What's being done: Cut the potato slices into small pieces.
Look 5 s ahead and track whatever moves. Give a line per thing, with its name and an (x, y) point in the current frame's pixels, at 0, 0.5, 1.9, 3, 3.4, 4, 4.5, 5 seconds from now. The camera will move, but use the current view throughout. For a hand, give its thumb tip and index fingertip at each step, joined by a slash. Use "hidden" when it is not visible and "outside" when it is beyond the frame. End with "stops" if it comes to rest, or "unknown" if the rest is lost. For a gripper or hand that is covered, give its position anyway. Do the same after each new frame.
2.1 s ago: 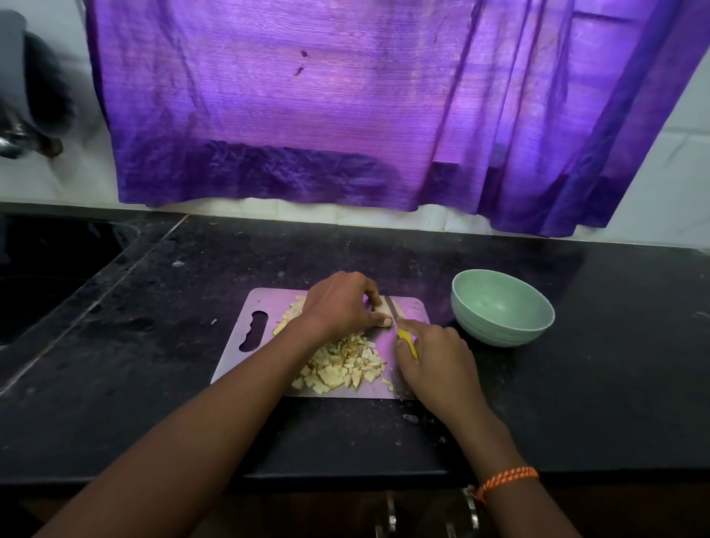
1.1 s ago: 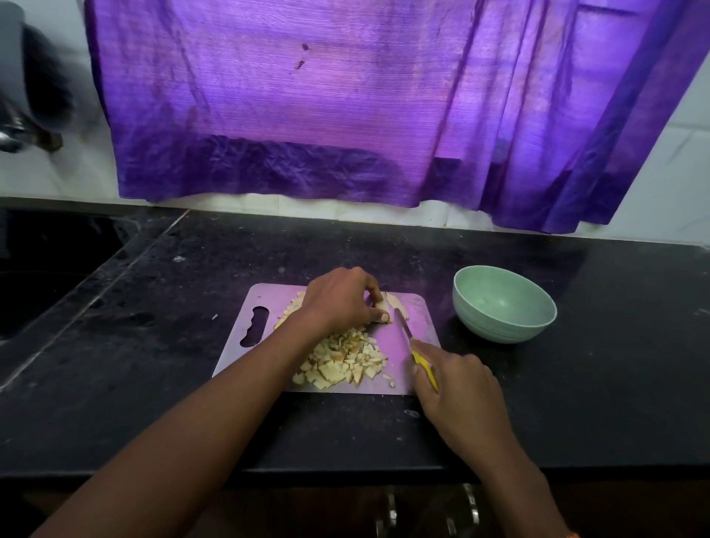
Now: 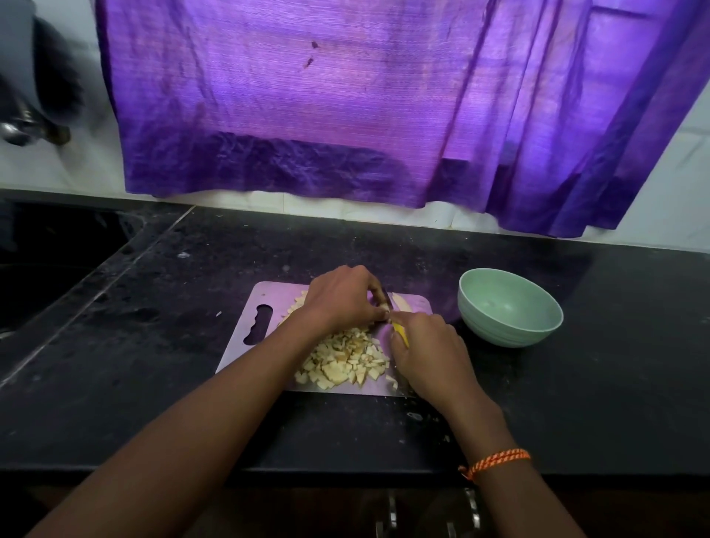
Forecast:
yellow-handled knife: (397, 324) (418, 353) (396, 327) (401, 323) (396, 327) (408, 348) (437, 325) (426, 324)
left hand: (389, 308)/(382, 301) (387, 308)/(380, 295) (386, 309)/(377, 305) (378, 298)/(374, 299) (380, 300)/(376, 299) (385, 303)/(375, 300) (381, 301)/(376, 304) (380, 295)/(395, 285)
right hand: (395, 323)/(387, 310) (418, 364)/(414, 331) (392, 327)/(386, 314) (405, 332)/(395, 301) (399, 336)/(391, 313) (411, 359)/(403, 336) (439, 338)/(433, 312) (430, 331)/(426, 320)

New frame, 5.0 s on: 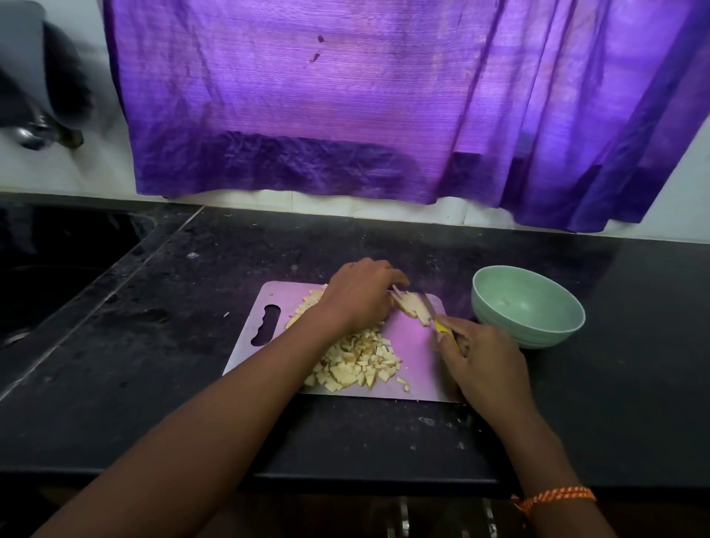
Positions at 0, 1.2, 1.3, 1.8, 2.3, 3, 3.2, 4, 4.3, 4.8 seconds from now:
yellow-handled knife: (438, 324) (446, 327) (446, 331) (433, 331) (432, 331) (433, 330) (430, 332) (436, 340) (422, 326) (425, 339)
left hand: (389, 295)/(405, 284) (375, 285)/(384, 285) (365, 289)/(382, 289) (380, 301)/(390, 290) (385, 306)/(390, 294) (408, 304)/(403, 286) (408, 300)/(403, 287) (402, 298)/(396, 290) stops
right hand: (442, 332)/(437, 320) (451, 338)/(441, 318) (449, 341)/(441, 321) (435, 340)/(429, 320) (433, 338)/(428, 317) (433, 342)/(425, 314) (430, 342)/(424, 322) (439, 355)/(434, 326) (424, 337)/(418, 314) (422, 349)/(418, 322)

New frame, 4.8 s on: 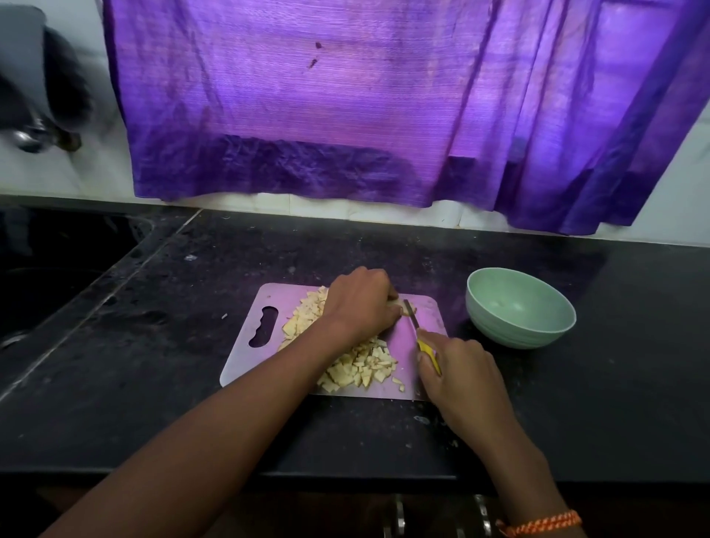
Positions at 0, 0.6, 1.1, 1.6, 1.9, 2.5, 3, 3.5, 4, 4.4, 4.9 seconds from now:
yellow-handled knife: (420, 339) (411, 328) (409, 331) (420, 347) (412, 328) (403, 328) (410, 337) (397, 327) (410, 345) (398, 326) (394, 327)
left hand: (399, 298)/(392, 291) (396, 300)/(386, 288) (396, 302)/(380, 302) (393, 298)/(384, 289) (386, 301)/(380, 298) (386, 303)/(377, 298) (385, 298)/(378, 290) (382, 299)/(376, 289) (383, 297)/(370, 294) (375, 291)/(371, 288) (381, 298)/(375, 292)
right hand: (418, 350)/(414, 323) (415, 337)/(406, 311) (410, 338)/(402, 316) (421, 360)/(417, 330) (415, 340)/(408, 319) (403, 335)/(398, 321) (412, 349)/(407, 320) (400, 331)/(392, 314) (410, 354)/(403, 325) (402, 336)/(396, 316) (395, 328)/(389, 318)

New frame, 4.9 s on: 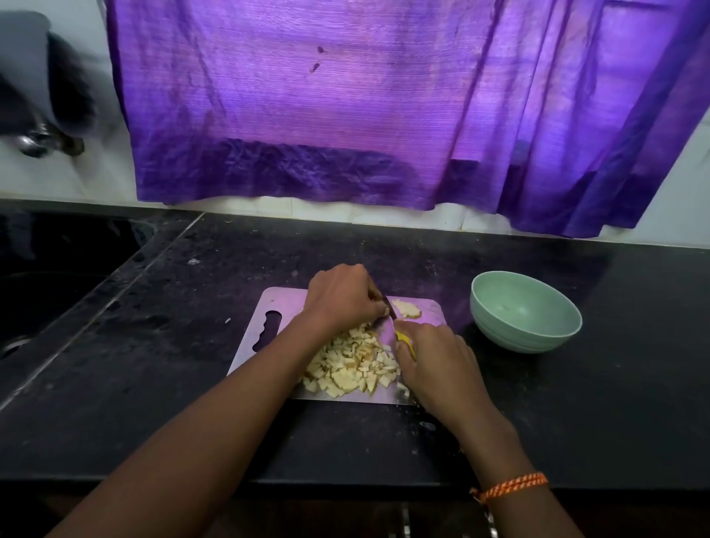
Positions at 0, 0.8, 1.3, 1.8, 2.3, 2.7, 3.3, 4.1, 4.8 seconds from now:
yellow-handled knife: (398, 332) (399, 326) (395, 330) (411, 344) (394, 329) (396, 335) (393, 328) (414, 337) (424, 330)
stack of potato slices: (401, 308) (394, 306) (398, 308) (398, 307) (394, 306) (396, 308) (395, 307) (395, 307) (377, 316)
left hand: (384, 301)/(378, 296) (369, 292)/(369, 291) (382, 302)/(374, 297) (382, 300)/(371, 295) (365, 291)/(367, 293) (378, 302)/(368, 297) (357, 286)/(360, 290) (372, 294)/(365, 295) (363, 295)/(384, 297)
right hand: (399, 333)/(393, 323) (403, 334)/(397, 307) (400, 333)/(392, 309) (418, 359)/(410, 330) (399, 336)/(392, 313) (399, 341)/(390, 322) (398, 336)/(391, 309) (426, 355)/(417, 328) (438, 344)/(427, 322)

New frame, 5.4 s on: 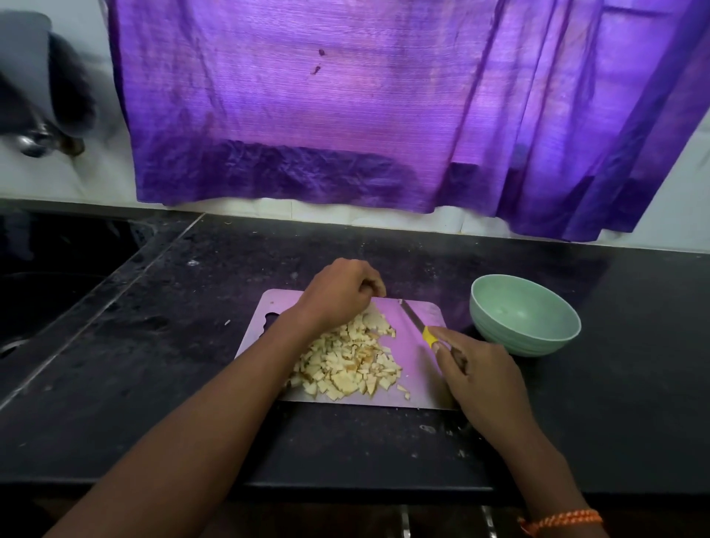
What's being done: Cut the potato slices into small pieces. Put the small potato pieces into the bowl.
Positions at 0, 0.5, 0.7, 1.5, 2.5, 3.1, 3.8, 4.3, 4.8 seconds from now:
yellow-handled knife: (427, 334) (432, 331) (452, 334) (436, 336) (441, 378) stops
pile of chopped potato pieces: (344, 358) (344, 358) (344, 358) (344, 358) (335, 345) (339, 355) (327, 354) (329, 359) (352, 346)
left hand: (362, 285)/(383, 293) (371, 293)/(378, 295) (367, 289)/(379, 291) (366, 294)/(383, 295) (321, 291)/(343, 289) (308, 304)/(330, 291) (279, 302)/(300, 290) (258, 305)/(287, 284) (266, 295)/(288, 287)
right hand: (440, 344)/(430, 324) (448, 344)/(437, 324) (463, 343)/(454, 334) (441, 344)/(436, 329) (357, 279)/(351, 288) (383, 325)/(353, 307) (354, 292)/(336, 286) (302, 315)/(289, 306) (301, 340)/(291, 340)

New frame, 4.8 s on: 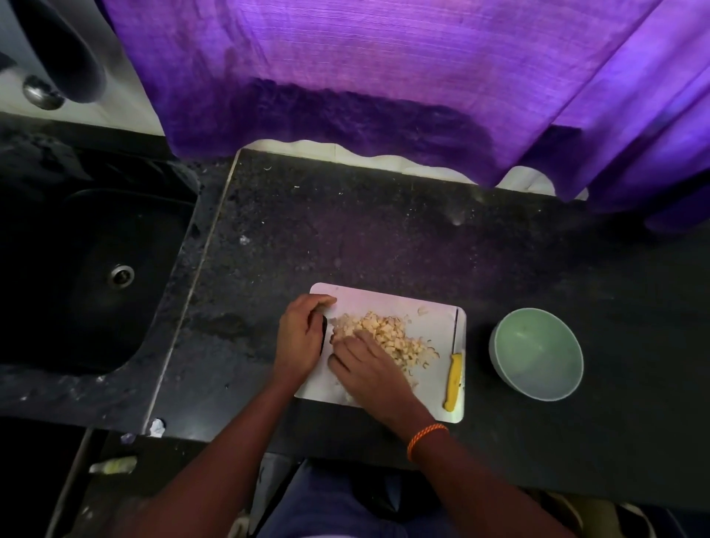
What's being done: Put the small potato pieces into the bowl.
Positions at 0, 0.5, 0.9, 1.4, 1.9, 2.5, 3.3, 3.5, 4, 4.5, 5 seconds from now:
pile of chopped potato pieces: (383, 343) (365, 357) (369, 371) (386, 370) (386, 370) (386, 370) (386, 370) (386, 370) (379, 373) (378, 371) (366, 366)
handful of chopped potato pieces: hidden hidden (368, 338) (401, 323) (428, 334) (521, 344) (521, 355) stops
left hand: (314, 314)/(333, 302) (324, 340)/(344, 318) (336, 334)/(349, 318) (340, 329)/(361, 314) (373, 333)/(399, 324) (402, 323)/(423, 323) (383, 314)/(404, 314) (382, 314)/(394, 312) (367, 324)/(384, 312) (354, 325)/(378, 312) (340, 314)/(362, 300)
right hand: (343, 364)/(335, 357) (359, 336)/(378, 308) (358, 343)/(358, 322) (391, 314)/(387, 320) (439, 316)/(424, 322) (544, 328)/(528, 333) (497, 320)/(483, 322) (429, 323)/(418, 323) (405, 325)/(401, 313) (408, 330)/(400, 327) (393, 332)/(387, 306)

